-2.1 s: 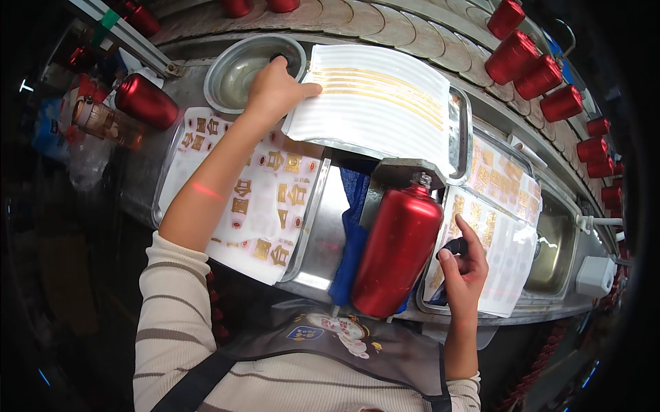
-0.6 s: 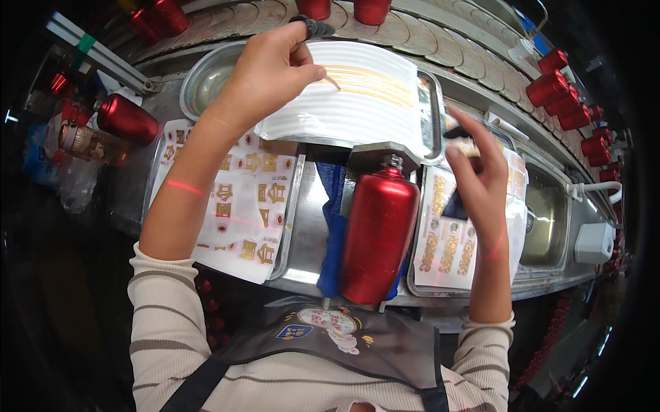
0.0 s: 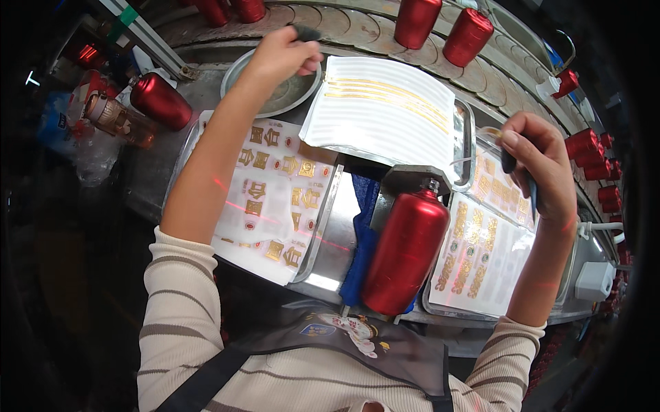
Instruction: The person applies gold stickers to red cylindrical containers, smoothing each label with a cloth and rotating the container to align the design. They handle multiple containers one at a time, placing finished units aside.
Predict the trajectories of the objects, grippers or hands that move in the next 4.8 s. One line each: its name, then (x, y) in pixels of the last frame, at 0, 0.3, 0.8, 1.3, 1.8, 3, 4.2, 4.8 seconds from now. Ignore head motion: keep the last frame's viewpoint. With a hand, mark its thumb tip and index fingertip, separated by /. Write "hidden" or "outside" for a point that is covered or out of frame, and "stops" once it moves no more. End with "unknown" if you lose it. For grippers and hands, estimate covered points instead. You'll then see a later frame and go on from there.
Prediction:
thin gold strip decal: (485, 136) (510, 157) (490, 168) (496, 205) (485, 206) (391, 267) (395, 267) (404, 270)
dark blue squeegee card: (532, 196) (543, 216) (530, 237) (531, 259) (524, 271) (412, 337) (402, 332) hidden
left hand: (316, 49)/(312, 52) (272, 71)/(266, 77) (379, 57)/(372, 66) (276, 69)/(273, 76) (418, 71)/(417, 78) (369, 286)/(372, 266) (394, 303)/(385, 253) (378, 288)/(380, 244)
right hand: (504, 133)/(504, 144) (533, 161)/(527, 168) (514, 181)/(512, 186) (518, 204)/(518, 209) (498, 215)/(499, 216) (410, 298)/(412, 301) (403, 292)/(413, 298) (403, 292)/(415, 298)

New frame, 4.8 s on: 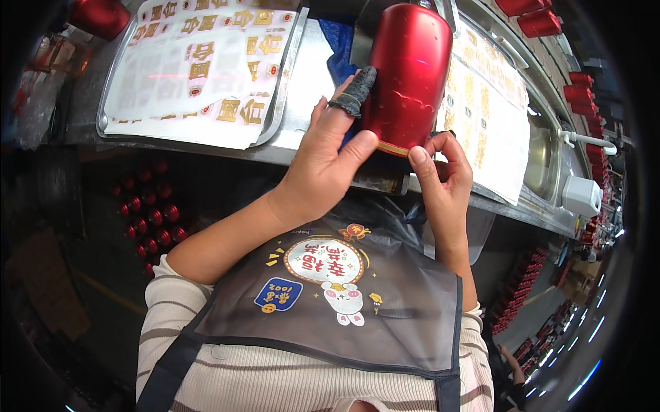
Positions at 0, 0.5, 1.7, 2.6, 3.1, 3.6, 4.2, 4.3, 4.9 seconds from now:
thin gold strip decal: (392, 149) (396, 150) (401, 148) (411, 141) (393, 150) (398, 150) (390, 151) stops
dark blue squeegee card: hidden hidden (424, 212) (429, 217) (432, 220) (431, 213) (430, 220) (435, 223) (432, 217)
left hand: (377, 141)/(366, 86) (377, 137)/(366, 88) (349, 175)/(383, 149) (380, 172)/(358, 152) (345, 174)/(336, 158) (344, 164)/(380, 147) (363, 160)/(377, 113) (347, 166)/(357, 129) (390, 160)/(418, 139)
right hand: (409, 149)/(424, 163) (405, 150)/(425, 161) (421, 155)/(423, 159) (432, 151)/(434, 157) (426, 165)/(428, 163) (422, 157)/(424, 159) stops

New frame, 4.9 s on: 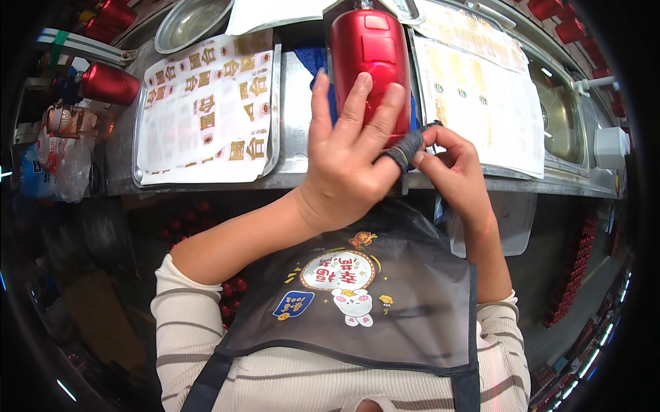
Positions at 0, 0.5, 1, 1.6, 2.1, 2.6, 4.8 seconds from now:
dark blue squeegee card: (438, 209) (443, 222) (437, 208) (437, 215) (433, 208) (439, 215) (383, 215)
left hand: (382, 163)/(400, 136) (340, 182)/(335, 156) (366, 174)/(378, 155) (345, 183)/(340, 153) (372, 162)/(372, 114) (338, 182)/(336, 159) (346, 185)/(341, 160)
right hand: (413, 157)/(415, 158) (422, 162)/(424, 163) (415, 154)/(417, 156) (413, 160)/(417, 160) (407, 157)/(411, 157) (414, 161)/(418, 163) (367, 157)/(408, 135)

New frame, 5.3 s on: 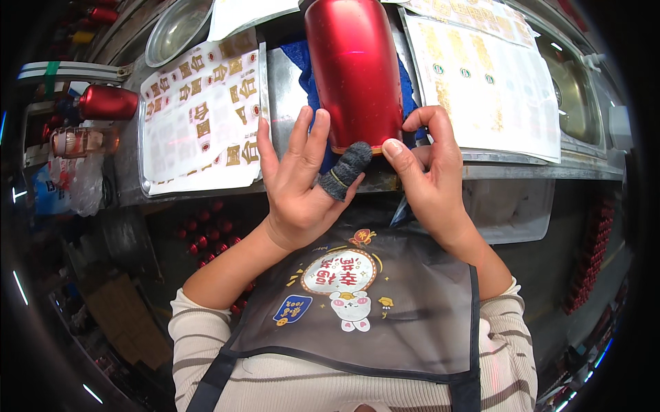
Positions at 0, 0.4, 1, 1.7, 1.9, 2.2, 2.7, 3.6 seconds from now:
dark blue squeegee card: (399, 211) (399, 217) (392, 213) (382, 208) (392, 203) (387, 207) (388, 207) hidden
left hand: (346, 174)/(350, 154) (363, 148)/(355, 99) (340, 178)/(337, 156) (337, 173)/(340, 151) (337, 173)/(341, 153) (333, 171)/(340, 145) (332, 168)/(346, 144) (356, 148)/(340, 92)
right hand: (386, 143)/(407, 130) (396, 156)/(402, 133) (363, 151)/(400, 119) (373, 144)/(398, 119) (387, 138)/(402, 120) (381, 142)/(401, 121) (384, 142)/(400, 122) (401, 182)/(398, 170)

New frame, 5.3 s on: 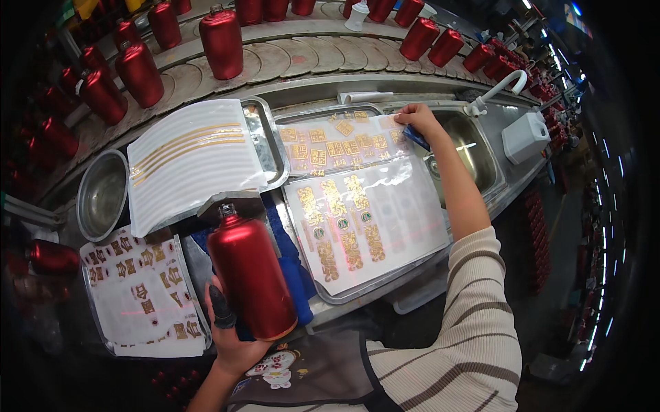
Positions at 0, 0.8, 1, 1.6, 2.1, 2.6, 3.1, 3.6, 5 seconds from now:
red bottle: (252, 276) (243, 282) (248, 282) (251, 284) (244, 285) (242, 285) (243, 287) (248, 284) (241, 286)
thin gold strip decal: (278, 336) (270, 339) (271, 337) (269, 340) (262, 342) (260, 342) (259, 343) (266, 341) (258, 345)
square gold lettering decal: (388, 126) (385, 147) (383, 160) (250, 266) stops
dark blue squeegee card: (415, 137) (448, 145) (431, 197) (300, 285) hidden hidden hidden (309, 315) (279, 239)
left hand: (283, 324)/(223, 279) (295, 323)/(230, 277) (287, 311)/(228, 268) (265, 286)/(229, 249) (250, 288)/(226, 248) (248, 288)/(227, 249) (249, 289)/(229, 253) (247, 285)/(227, 249) (231, 292)/(228, 251)
right hand: (394, 117)/(396, 117) (442, 121)/(447, 123) (397, 155)/(403, 153) (245, 255)/(240, 240) (265, 283)/(281, 246) (264, 284)/(282, 245) (264, 287)/(282, 247) (265, 277)/(279, 247) (269, 235)/(258, 229)

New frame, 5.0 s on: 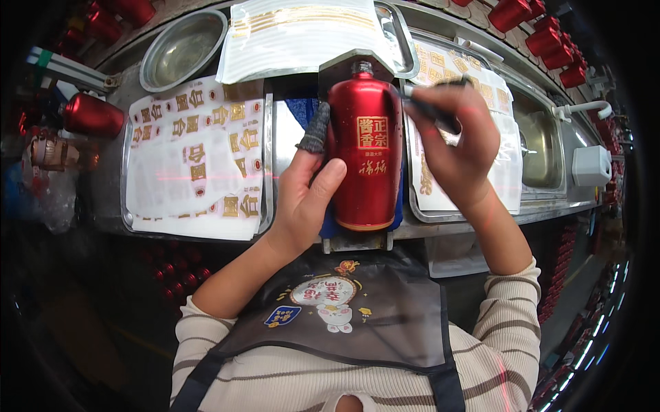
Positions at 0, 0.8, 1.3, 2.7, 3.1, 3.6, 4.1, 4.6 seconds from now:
thin gold strip decal: (365, 227) (400, 222) (375, 213) (363, 231) stops
square gold lettering decal: (372, 142) (355, 131) (340, 127) hidden hidden hidden hidden hidden
dark blue squeegee card: (431, 111) (394, 105) (419, 97) (448, 201) (497, 145) (499, 150) (501, 163) (496, 169)
left hand: (339, 160)/(341, 121) (282, 149)/(263, 94) (347, 202)/(339, 129) (244, 50)/(243, 47) (230, 74)/(229, 67) (170, 165)/(161, 149) (222, 158)/(214, 139) (221, 154)/(215, 130)
right hand: (415, 107)/(418, 90) (389, 104)/(403, 101) (416, 93)/(426, 87) (434, 161)/(439, 123) (495, 111)/(497, 102) (488, 106)/(486, 94) (492, 116)/(490, 103) (485, 121)/(483, 106)

